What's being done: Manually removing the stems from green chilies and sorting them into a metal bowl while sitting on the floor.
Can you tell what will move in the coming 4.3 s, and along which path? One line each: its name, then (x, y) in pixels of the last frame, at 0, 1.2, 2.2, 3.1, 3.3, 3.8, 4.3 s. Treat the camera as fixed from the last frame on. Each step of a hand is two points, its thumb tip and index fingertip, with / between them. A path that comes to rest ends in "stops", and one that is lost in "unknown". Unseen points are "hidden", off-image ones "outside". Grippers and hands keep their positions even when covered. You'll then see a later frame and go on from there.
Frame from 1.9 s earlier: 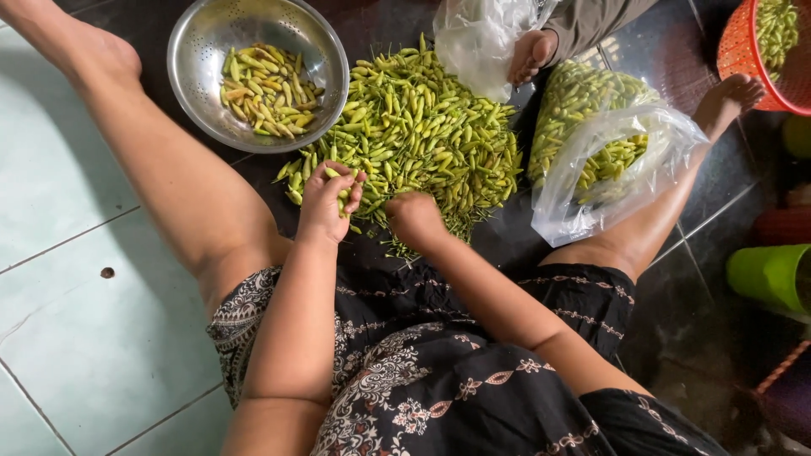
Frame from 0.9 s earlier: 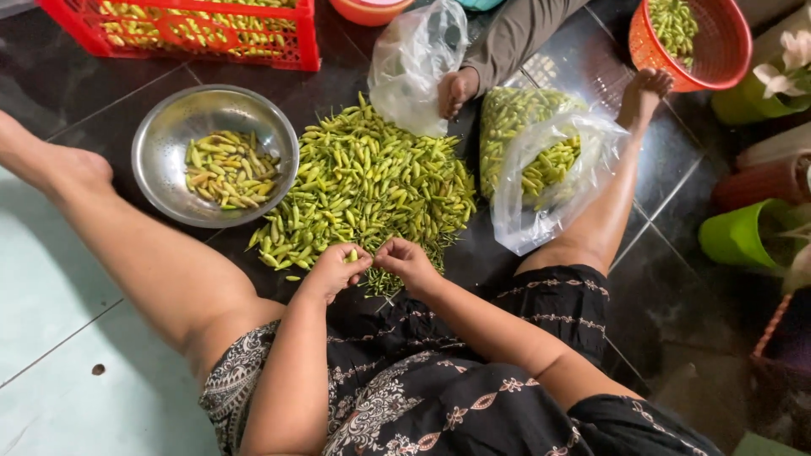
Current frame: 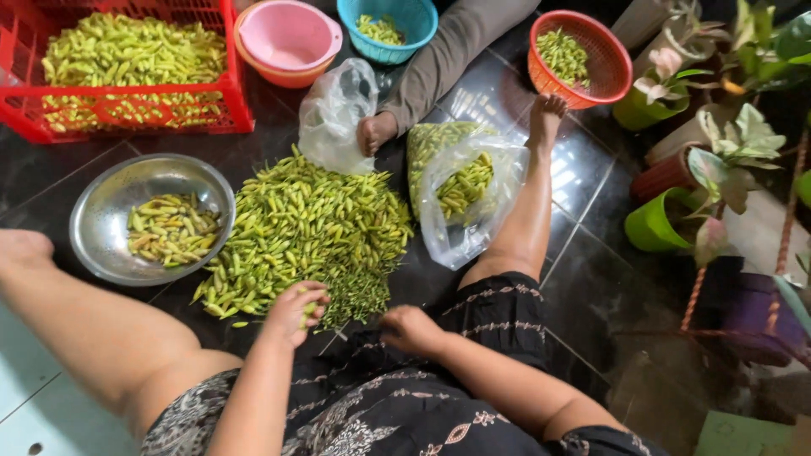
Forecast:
clear plastic bag of green chilies: (464, 187) (481, 183) (470, 184) stops
left hand: (322, 291)/(321, 285) (224, 321)/(230, 311) (247, 317)/(245, 313) (182, 325)/(188, 319) (160, 335)/(187, 314) (170, 329)/(197, 307) (178, 326)/(209, 305)
right hand: (383, 340)/(385, 329) (525, 199)/(566, 142) (387, 294)/(385, 287) stops

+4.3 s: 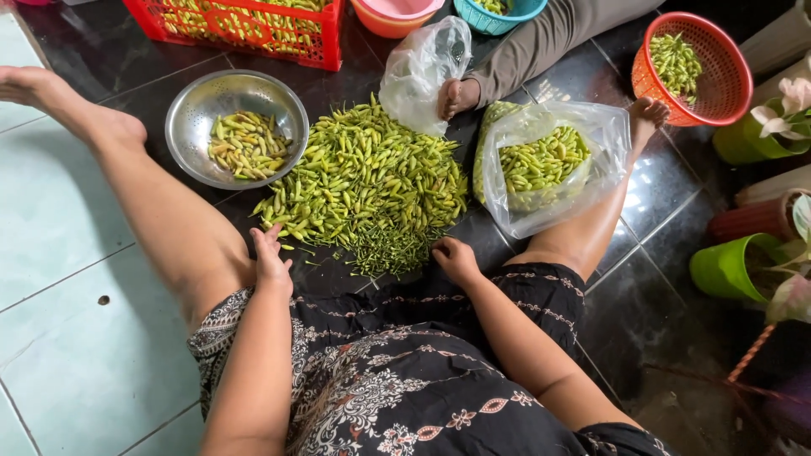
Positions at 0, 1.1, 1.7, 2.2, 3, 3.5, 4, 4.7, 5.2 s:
left hand: (249, 226)/(275, 218) (357, 229)/(351, 224) (374, 258)/(373, 258) (375, 252)/(373, 254) (355, 249)/(361, 246) (360, 251)/(363, 251) (376, 255)/(372, 254) (373, 258)/(370, 260) (366, 250)/(369, 254)
right hand: (434, 253)/(433, 248) (415, 190)/(418, 189) (374, 253)/(378, 250) (378, 246)/(379, 247) (405, 202)/(407, 198) (415, 198)/(413, 189) (372, 244)/(378, 245) (371, 247)/(380, 252) (402, 200)/(402, 200)

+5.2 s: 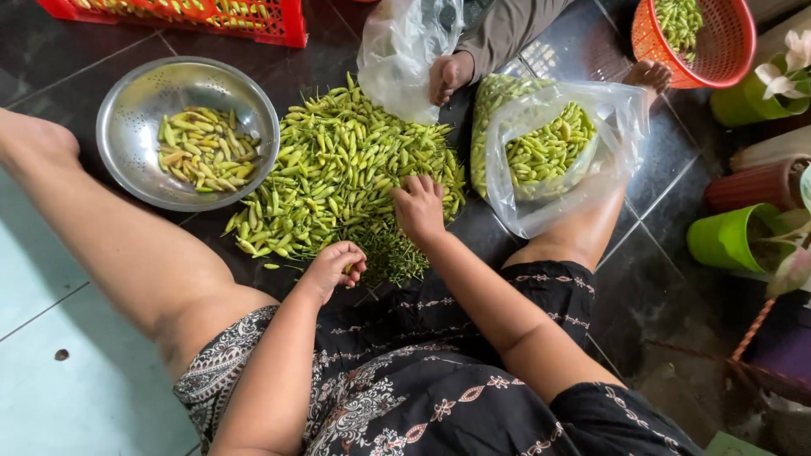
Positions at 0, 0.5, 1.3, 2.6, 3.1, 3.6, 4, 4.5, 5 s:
right hand: (396, 196)/(396, 196) (395, 229)/(397, 224) (384, 239)/(390, 239) (370, 254)/(381, 263) (383, 223)/(387, 214) (381, 205)/(383, 205) (373, 252)/(377, 255) (431, 199)/(438, 188) (437, 193)/(439, 193)

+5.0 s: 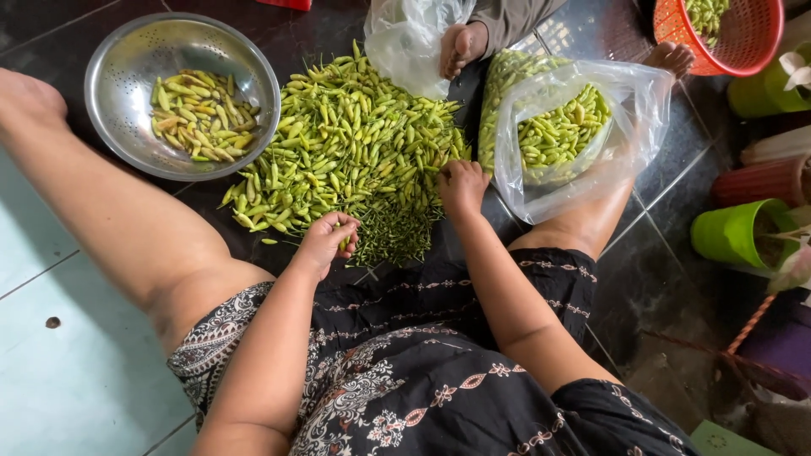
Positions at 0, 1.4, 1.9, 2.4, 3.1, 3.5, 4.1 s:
handful of green chilies: (343, 239) (353, 251) (350, 247) (354, 233) (360, 243) (352, 243) (349, 244)
left hand: (355, 223)/(357, 222) (364, 235)/(365, 237) (364, 230)/(367, 230) (367, 226)/(367, 223) (375, 248)/(369, 250) (361, 230)/(364, 230) (361, 233)/(365, 222)
right hand: (441, 174)/(444, 174) (399, 200)/(403, 187) (420, 156)/(424, 154) (363, 229)/(368, 224) (382, 220)/(387, 221) (376, 200)/(380, 193) (399, 187)/(405, 187)

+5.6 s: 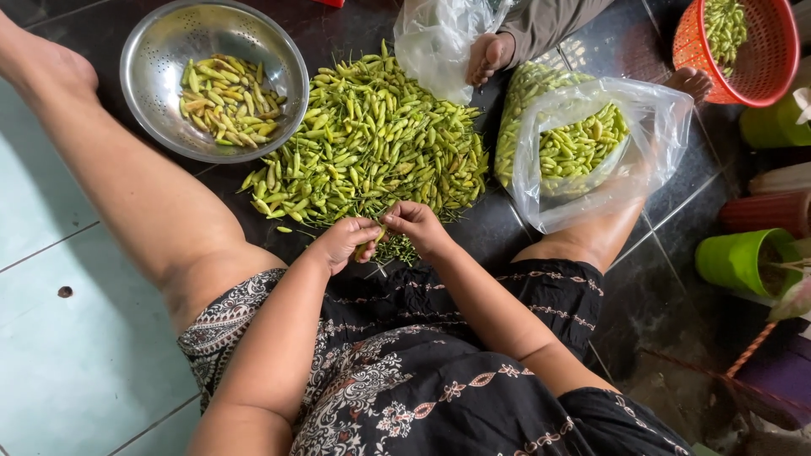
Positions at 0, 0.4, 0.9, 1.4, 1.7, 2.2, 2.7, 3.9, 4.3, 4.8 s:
handful of green chilies: (367, 244) (369, 247) (361, 239) (360, 239) (362, 235) (363, 239) (365, 241) (332, 211) (335, 217) (354, 227)
single green chili: hidden hidden hidden (432, 176) (396, 202) (379, 222) (382, 225) hidden hidden hidden
left hand: (381, 230)/(379, 231) (381, 233)/(380, 238) (376, 229)/(379, 223) (376, 224)/(380, 219) (378, 220)/(380, 213) (380, 223)/(377, 223) (383, 225)/(380, 229) (332, 186)/(332, 186) (339, 189)/(338, 188) (366, 201)/(365, 202)
right hand: (382, 218)/(389, 225) (396, 202)/(402, 206) (409, 169)/(413, 169) (431, 161)/(432, 162) (409, 184)/(407, 182) (384, 209)/(388, 210) (404, 194)/(406, 195) (368, 186)/(380, 184) (376, 186)/(382, 186) (373, 196)/(373, 192)

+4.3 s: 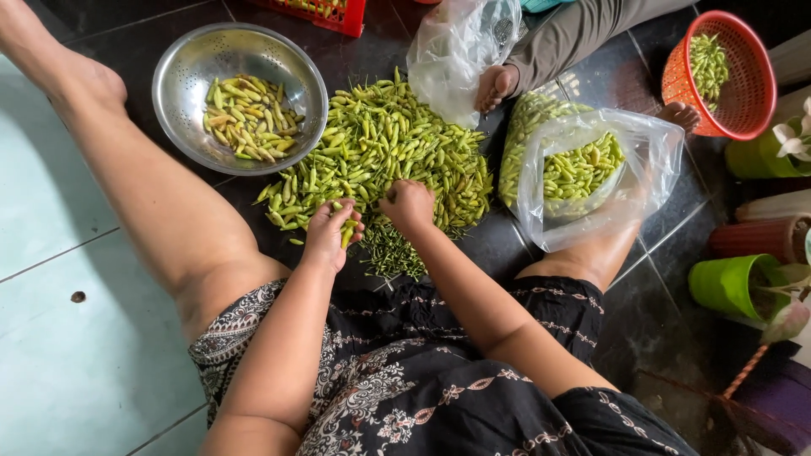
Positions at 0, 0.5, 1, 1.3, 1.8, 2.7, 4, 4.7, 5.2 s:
handful of green chilies: (346, 229) (364, 240) (363, 238) (362, 240) (363, 229) stops
left hand: (351, 203)/(350, 201) (377, 215)/(375, 216) (376, 213)/(371, 217) (375, 213)/(374, 219) (382, 222)/(375, 221) stops
right hand: (384, 201)/(391, 201) (384, 210)/(384, 206) (386, 209)/(389, 209) (390, 208)/(392, 208) (386, 214)/(388, 214) (388, 217)/(386, 210) (382, 221)/(384, 216) stops

